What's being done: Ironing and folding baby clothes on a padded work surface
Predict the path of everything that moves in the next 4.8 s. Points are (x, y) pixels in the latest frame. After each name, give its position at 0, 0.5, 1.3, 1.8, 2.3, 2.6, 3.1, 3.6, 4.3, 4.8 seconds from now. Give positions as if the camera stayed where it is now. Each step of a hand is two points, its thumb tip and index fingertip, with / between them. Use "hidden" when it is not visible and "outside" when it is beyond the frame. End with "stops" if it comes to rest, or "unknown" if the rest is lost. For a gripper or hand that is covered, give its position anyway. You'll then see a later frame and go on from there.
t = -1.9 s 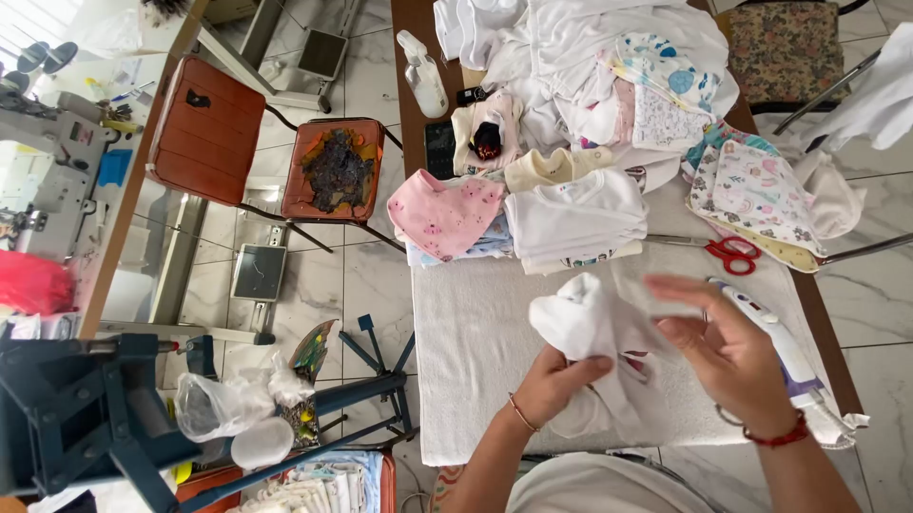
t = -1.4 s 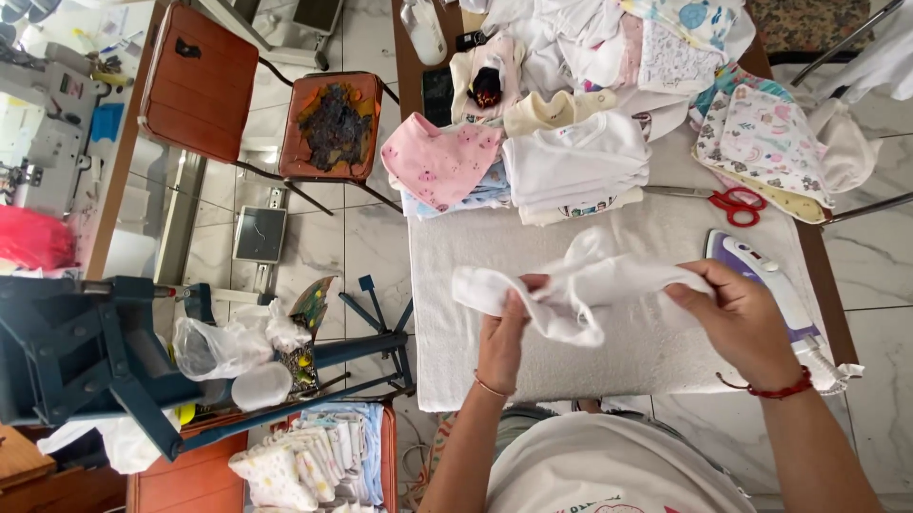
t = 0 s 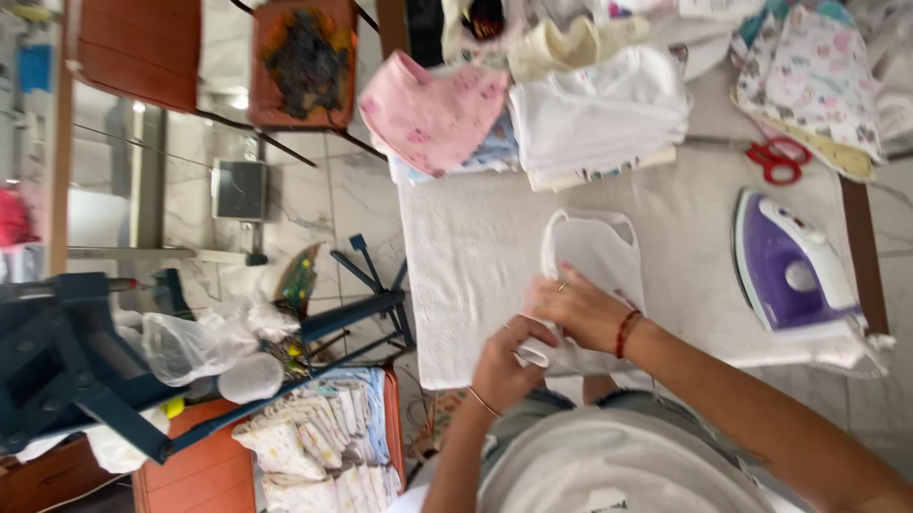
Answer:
white long-sleeved baby bodysuit: (592, 278) (610, 337) (585, 267) (581, 266) (575, 265) (587, 272) (584, 291) (574, 318) (576, 295) (577, 297)
left hand: (544, 365)/(556, 344) (545, 377)/(533, 345) (632, 299)/(610, 285) (609, 292)/(604, 285) (602, 294)/(594, 299) (590, 292)/(590, 304) (504, 287)/(506, 297) (396, 354)/(405, 366) (515, 330)/(488, 323) (515, 337)/(532, 333)
right hand: (561, 326)/(528, 313) (657, 321)/(656, 287) (620, 273)/(626, 283) (613, 274)/(620, 285) (608, 275)/(610, 305) (599, 284)/(605, 307) (634, 310)/(625, 310) (691, 325)/(672, 294) (639, 311)/(643, 320) (648, 328)/(666, 321)

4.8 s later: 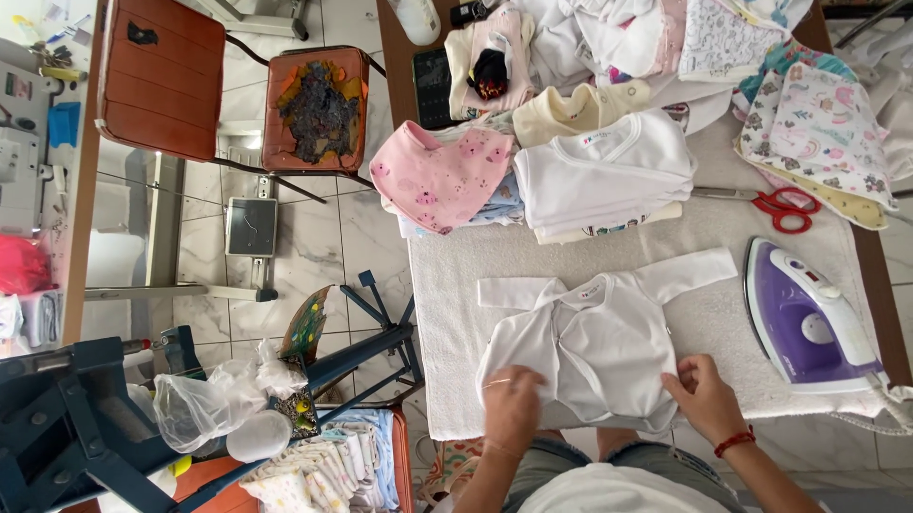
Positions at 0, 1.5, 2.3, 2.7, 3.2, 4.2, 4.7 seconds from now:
white long-sleeved baby bodysuit: (588, 346) (598, 347) (592, 337) (585, 334) (586, 317) (568, 321) (573, 324)
purple and white iron: (809, 316) (809, 316) (809, 316) (809, 316) (809, 316) (614, 333) (624, 345)
left hand: (526, 390)/(543, 385) (584, 390)/(563, 369) (539, 302)/(518, 295) (522, 295)/(508, 294) (596, 365)/(610, 362) (558, 298)/(554, 297) (559, 298)/(556, 298)
right hand: (663, 378)/(681, 370) (640, 407)/(616, 407) (652, 262)/(656, 255) (645, 262)/(658, 258) (807, 295)/(828, 277) (609, 334)/(627, 288) (614, 347)/(632, 303)

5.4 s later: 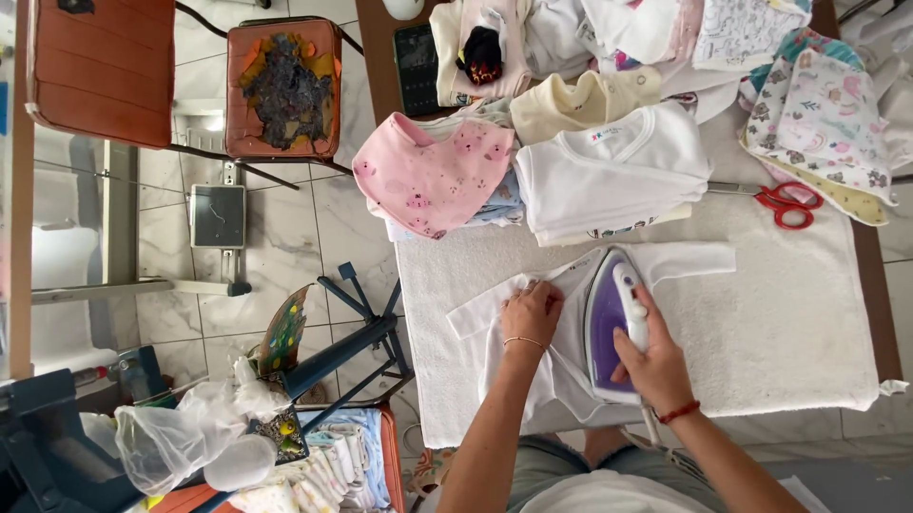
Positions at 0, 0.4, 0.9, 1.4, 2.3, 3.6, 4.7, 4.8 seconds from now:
purple and white iron: (618, 325) (612, 315) (616, 331) (598, 324) (636, 350) (653, 338) (620, 322) (622, 337)
left hand: (555, 302)/(554, 303) (557, 309)/(553, 305) (556, 306)/(553, 301) (533, 287)/(531, 283) (538, 369)/(530, 372) (545, 344)/(535, 342) stops
right hand: (615, 340)/(634, 295) (611, 319)/(636, 273) (615, 343)/(640, 298) (603, 328)/(644, 299) (634, 378)/(610, 342) (653, 349)/(653, 308) (620, 320)/(641, 291) (623, 344)/(642, 308)

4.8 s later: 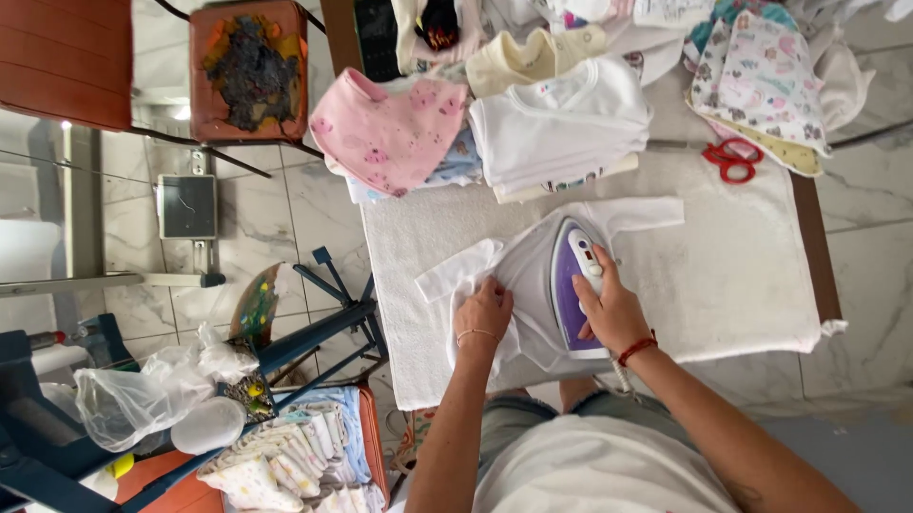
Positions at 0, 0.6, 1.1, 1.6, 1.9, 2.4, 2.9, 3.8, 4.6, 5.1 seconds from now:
white long-sleeved baby bodysuit: (531, 292) (527, 297) (525, 289) (524, 286) (531, 289) (534, 293) (561, 276) (559, 278) (556, 283) (555, 332)
purple and white iron: (579, 285) (602, 285) (585, 291) (586, 291) (607, 309) (595, 278) (650, 295) (671, 220) (765, 252) (765, 252)
left hand: (512, 295)/(501, 297) (535, 339)/(532, 332) (530, 318)/(531, 323) (542, 341)/(538, 361) (523, 358)/(516, 362) (516, 345)/(505, 356) (538, 279)/(528, 280) (555, 211)/(546, 218) (508, 316)/(497, 301) (486, 356)/(469, 350)
right hand: (574, 281)/(592, 250) (609, 306)/(577, 272) (587, 317)/(556, 286) (591, 320)/(556, 288) (612, 348)/(566, 330) (591, 297)/(572, 258) (655, 301)/(643, 262) (662, 220)/(650, 189) (590, 277)/(580, 255) (621, 274)/(601, 259)

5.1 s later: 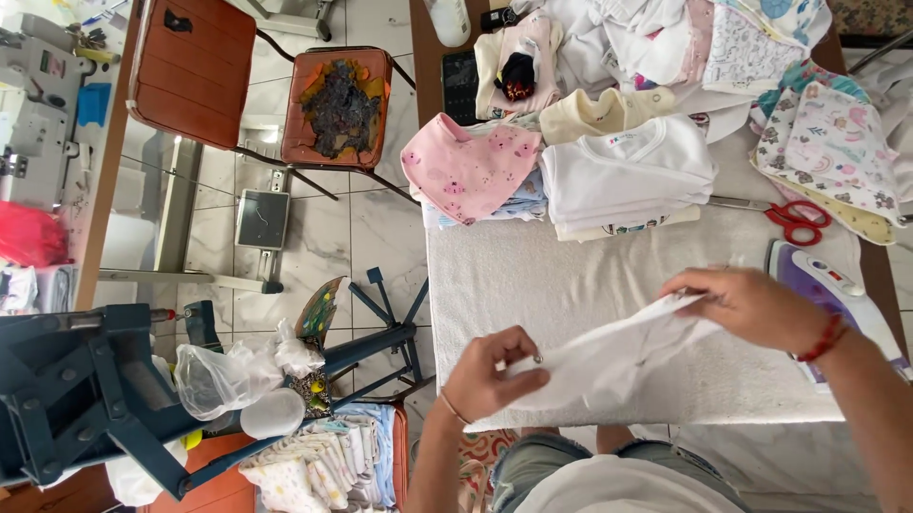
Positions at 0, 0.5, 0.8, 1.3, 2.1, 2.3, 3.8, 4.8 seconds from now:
white long-sleeved baby bodysuit: (613, 363) (697, 363) (623, 325) (626, 315) (630, 318) (629, 320) (609, 320) (612, 322)
purple and white iron: (827, 306) (827, 306) (827, 306) (827, 306) (827, 306) (827, 306) (575, 374) (576, 373)
left hand: (547, 375)/(531, 368) (678, 429)/(654, 409) (572, 399)/(556, 410) (575, 331)/(554, 331) (544, 395)/(535, 399) (534, 404)/(529, 405) (551, 398)/(541, 402) (550, 380)/(539, 386)
right hand: (682, 316)/(662, 300) (665, 281)/(651, 279) (575, 316)/(559, 309) (637, 366)/(645, 369) (640, 412)/(649, 419) (644, 415)/(654, 419) (579, 375)/(585, 342) (575, 369)/(584, 338)

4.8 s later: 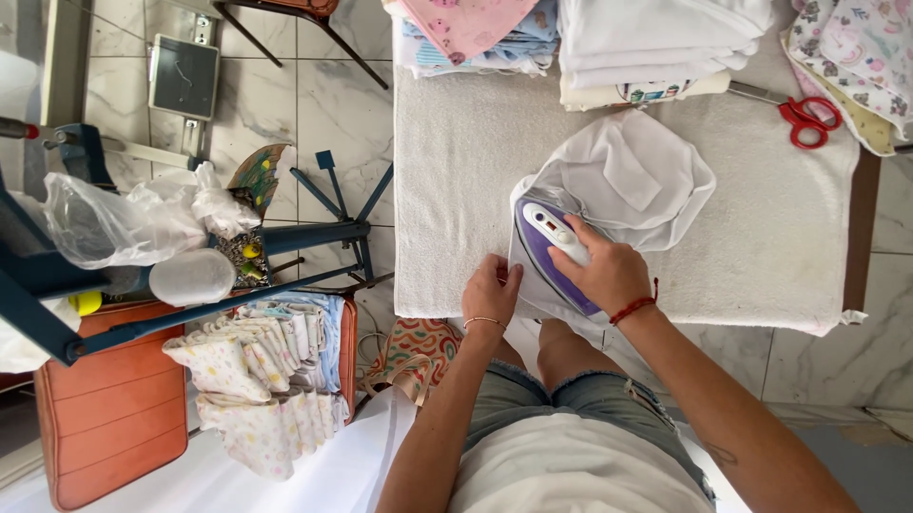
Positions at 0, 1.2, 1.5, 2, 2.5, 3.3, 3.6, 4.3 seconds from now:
white long-sleeved baby bodysuit: (606, 202) (598, 193) (586, 199) (582, 204) (584, 204) (578, 210) (577, 213) (586, 211)
purple and white iron: (561, 254) (554, 258) (551, 266) (561, 273) (570, 269) (576, 302) (610, 299) (571, 302)
left hand: (522, 268)/(509, 274) (526, 166)/(522, 155) (495, 173)/(497, 163) (500, 281)/(492, 287) (521, 279)/(512, 292) (493, 301)/(488, 304) (491, 302)/(486, 303) (500, 300)/(493, 303)
right hand: (555, 254)/(568, 223) (545, 252)/(558, 219) (539, 267)/(551, 231) (551, 279)/(550, 240) (565, 274)/(567, 234) (577, 334)/(549, 294) (611, 337)/(574, 308) (562, 324)/(550, 284)

